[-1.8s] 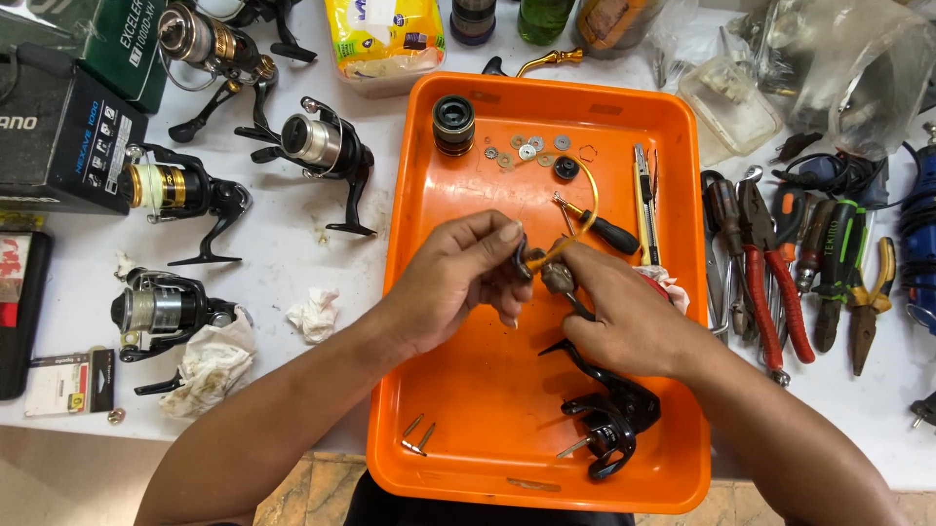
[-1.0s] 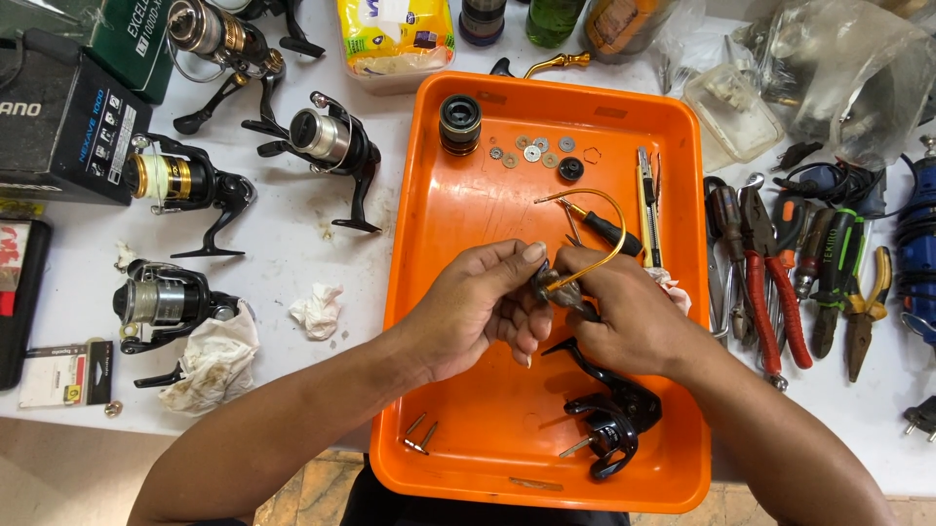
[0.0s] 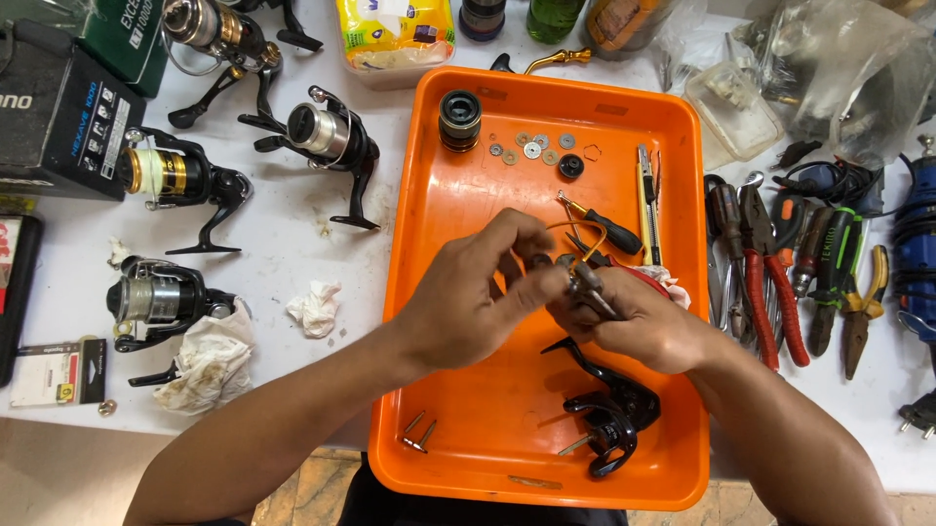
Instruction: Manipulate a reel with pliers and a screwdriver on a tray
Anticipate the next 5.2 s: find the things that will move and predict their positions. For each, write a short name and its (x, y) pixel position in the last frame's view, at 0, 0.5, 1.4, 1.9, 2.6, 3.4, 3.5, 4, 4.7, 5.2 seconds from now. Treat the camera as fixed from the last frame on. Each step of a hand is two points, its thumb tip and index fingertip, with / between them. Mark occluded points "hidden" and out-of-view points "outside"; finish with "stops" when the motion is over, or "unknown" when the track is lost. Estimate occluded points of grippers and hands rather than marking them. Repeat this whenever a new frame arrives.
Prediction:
gold bail wire with black arm: (597, 244) (584, 249) (600, 227) (595, 227) (602, 248) (643, 239) (646, 239) (600, 236) (629, 286) (636, 313)
dark-handled metal pliers: (594, 298) (609, 293) (627, 288) (624, 292) (609, 294) (602, 300) (604, 300) (610, 309) (614, 306) (605, 317)
left hand: (567, 273)/(551, 246) (594, 284)/(562, 250) (584, 275)/(571, 269) (595, 282)/(589, 218) (577, 279)/(590, 262) (580, 271)/(580, 265) (582, 278)/(585, 258) (575, 325)/(587, 299) (559, 292)/(585, 280) (564, 300)/(592, 284)
right hand: (587, 337)/(600, 337) (586, 351)/(578, 350) (608, 344)/(594, 335) (607, 343)/(597, 330) (602, 329)/(625, 327) (609, 346)/(615, 339) (620, 336)/(613, 330) (616, 309)/(601, 306) (627, 284)/(618, 277) (625, 304)/(611, 287)

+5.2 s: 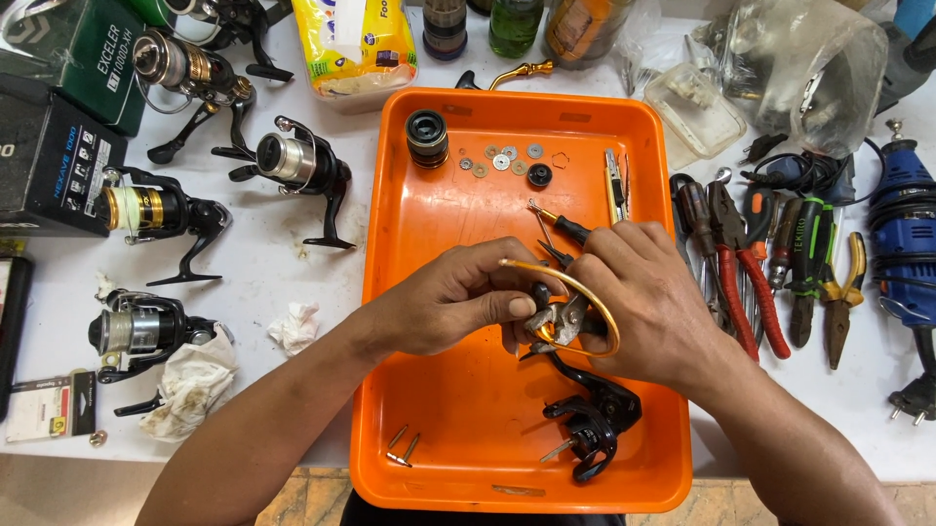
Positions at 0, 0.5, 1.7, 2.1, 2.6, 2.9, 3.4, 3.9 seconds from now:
gold bail wire with black arm: (603, 313) (629, 294) (633, 303) (650, 294) (628, 272) (631, 279) (640, 279) (643, 283)
left hand: (529, 305)/(555, 288) (539, 379)/(566, 279) (538, 299)/(548, 302) (539, 309)/(553, 292) (556, 334)/(553, 260) (543, 317)/(552, 276) (532, 290)/(548, 288) (534, 291)/(548, 290)
right hand: (596, 305)/(579, 289) (594, 308)/(594, 307) (576, 308)/(587, 314) (563, 299)/(582, 310) (584, 291)/(589, 300) (574, 288)/(588, 298) (580, 293)/(570, 294) (583, 295)/(571, 294)

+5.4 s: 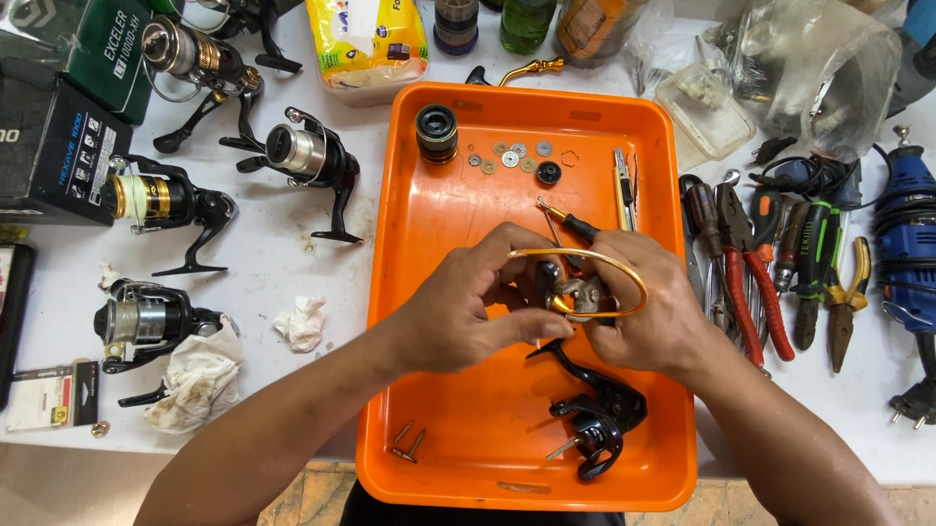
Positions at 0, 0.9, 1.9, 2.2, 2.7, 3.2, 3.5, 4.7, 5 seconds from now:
gold bail wire with black arm: (636, 288) (621, 215) (638, 283) (645, 287) (610, 218) (605, 239) (620, 254) (635, 249) (644, 248)
left hand: (564, 326)/(560, 260) (537, 273)/(535, 231) (556, 284)/(551, 277) (557, 284)/(552, 286) (538, 280)/(525, 261) (559, 296)/(550, 279) (565, 297)/(559, 285) (527, 257)/(532, 264) (531, 244)/(541, 255)
right hand: (599, 297)/(592, 292) (607, 281)/(611, 261) (593, 310)/(581, 276) (589, 308)/(581, 273) (600, 331)/(562, 298) (598, 338)/(549, 309) (597, 332)/(585, 324) (572, 321)/(578, 312) (574, 321)/(589, 312)

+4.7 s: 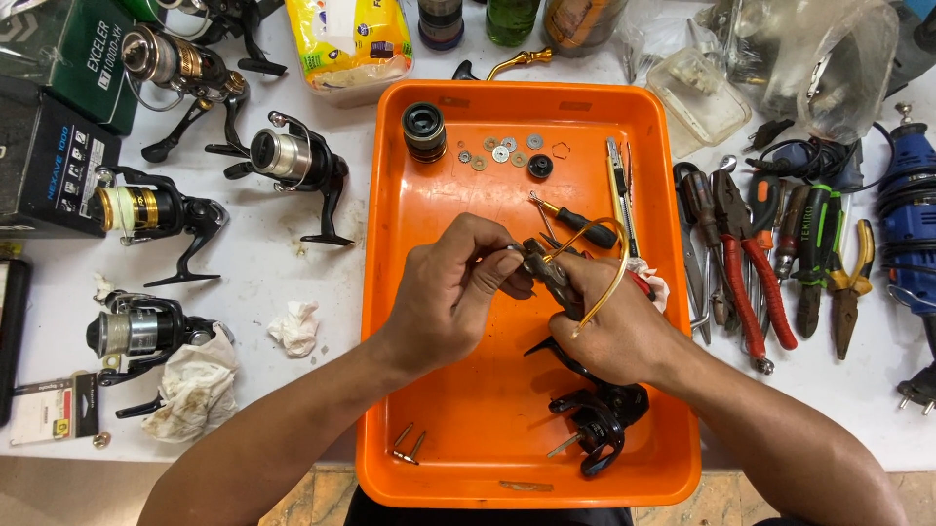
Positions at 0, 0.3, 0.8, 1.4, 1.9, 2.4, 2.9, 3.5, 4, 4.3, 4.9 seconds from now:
gold bail wire with black arm: (620, 240) (628, 239) (634, 256) (628, 247) (613, 239) (642, 246) (662, 258) (614, 232) (657, 284) (604, 233) (663, 278)
dark-handled metal pliers: (562, 288) (562, 286) (558, 294) (565, 291) (567, 283) (568, 290) (574, 298) (565, 274) (567, 309) (559, 270) (566, 305)
left hand: (507, 253)/(513, 260) (511, 240)/(522, 250) (514, 244)/(526, 247) (541, 282)/(515, 248) (543, 277)/(530, 259) (519, 260)/(529, 265) (537, 307)/(537, 254) (538, 269)/(542, 266) (517, 272)/(528, 274) (536, 272)/(521, 274) (517, 263)/(532, 273)
right hand: (560, 315)/(566, 307) (563, 316)/(577, 306) (565, 320)/(541, 301) (571, 318)/(569, 314) (576, 313)/(577, 303) (576, 321)/(540, 292) (582, 327)/(574, 319) (573, 300)/(573, 295) (569, 340)/(567, 329) (570, 297)/(575, 291) (558, 343)/(536, 330)

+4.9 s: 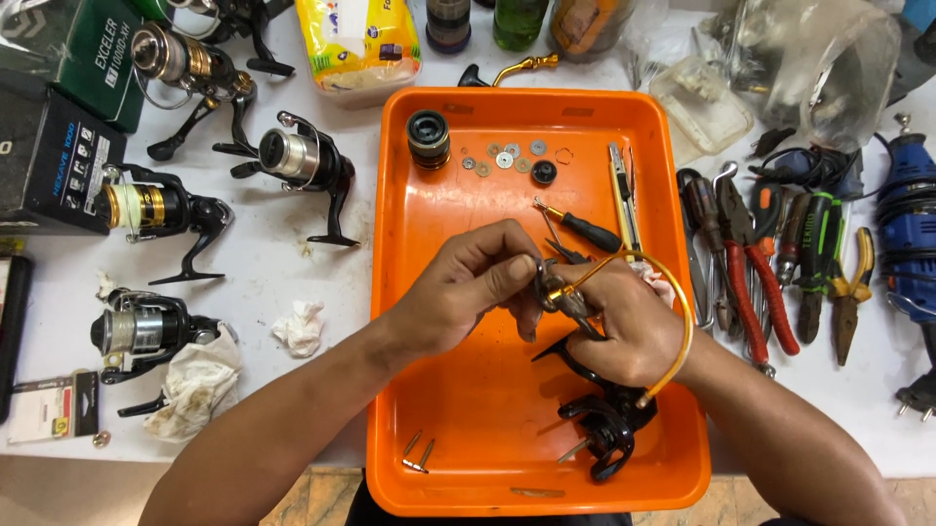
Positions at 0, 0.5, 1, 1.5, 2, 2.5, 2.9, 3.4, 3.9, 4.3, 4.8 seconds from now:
gold bail wire with black arm: (674, 282) (624, 225) (669, 270) (629, 219) (619, 225) (674, 261) (623, 221) (665, 250) (608, 208) (621, 209) (670, 224)
dark-handled metal pliers: (575, 307) (570, 268) (579, 302) (571, 268) (568, 265) (574, 300) (568, 261) (568, 291) (565, 252) (563, 259) (575, 279)
left hand: (527, 264)/(541, 274) (552, 268)/(546, 272) (533, 251)/(549, 259) (523, 243)/(529, 256) (540, 270)/(533, 275) (528, 251)/(544, 273) (540, 267)/(529, 268) (531, 235)/(542, 267) (542, 253)/(533, 263) (547, 259)/(543, 266) (517, 233)/(529, 260)
right hand: (566, 345)/(545, 331) (575, 301)/(585, 296) (579, 332)/(575, 322) (578, 310)/(590, 298) (576, 306)/(587, 299) (577, 319)/(572, 315) (574, 296)/(585, 289) (566, 325)/(572, 318) (567, 286)/(578, 283) (569, 294)/(585, 288) (576, 315)/(587, 306)

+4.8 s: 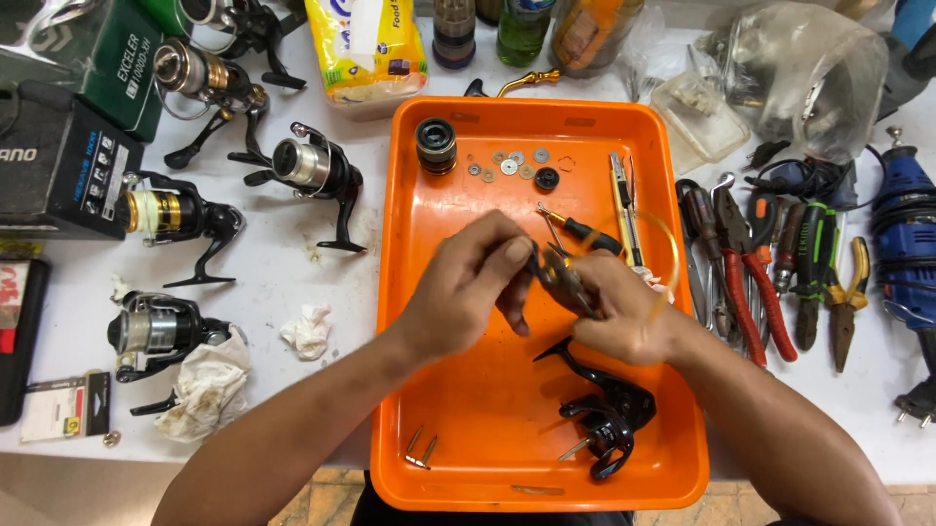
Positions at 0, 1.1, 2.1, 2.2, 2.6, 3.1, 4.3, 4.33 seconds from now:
gold bail wire with black arm: (665, 237) (606, 227) (584, 203) (587, 202) (565, 217) (568, 393) (572, 256) (572, 256)
dark-handled metal pliers: (575, 289) (567, 275) (570, 286) (572, 287) (567, 284) (550, 343) (575, 284) (575, 284)
left hand: (519, 243)/(531, 269) (553, 271)/(535, 267) (542, 264)/(533, 267) (541, 263)/(536, 262) (524, 251)/(527, 250) (521, 230)/(527, 248) (549, 265)/(552, 226) (545, 260)/(551, 229)
right hand: (576, 325)/(587, 315) (569, 308)/(574, 295) (573, 305)/(578, 299) (571, 311)/(582, 303) (569, 310)/(582, 302) (560, 359)/(552, 341) (577, 297)/(584, 293) (576, 299)/(583, 294)

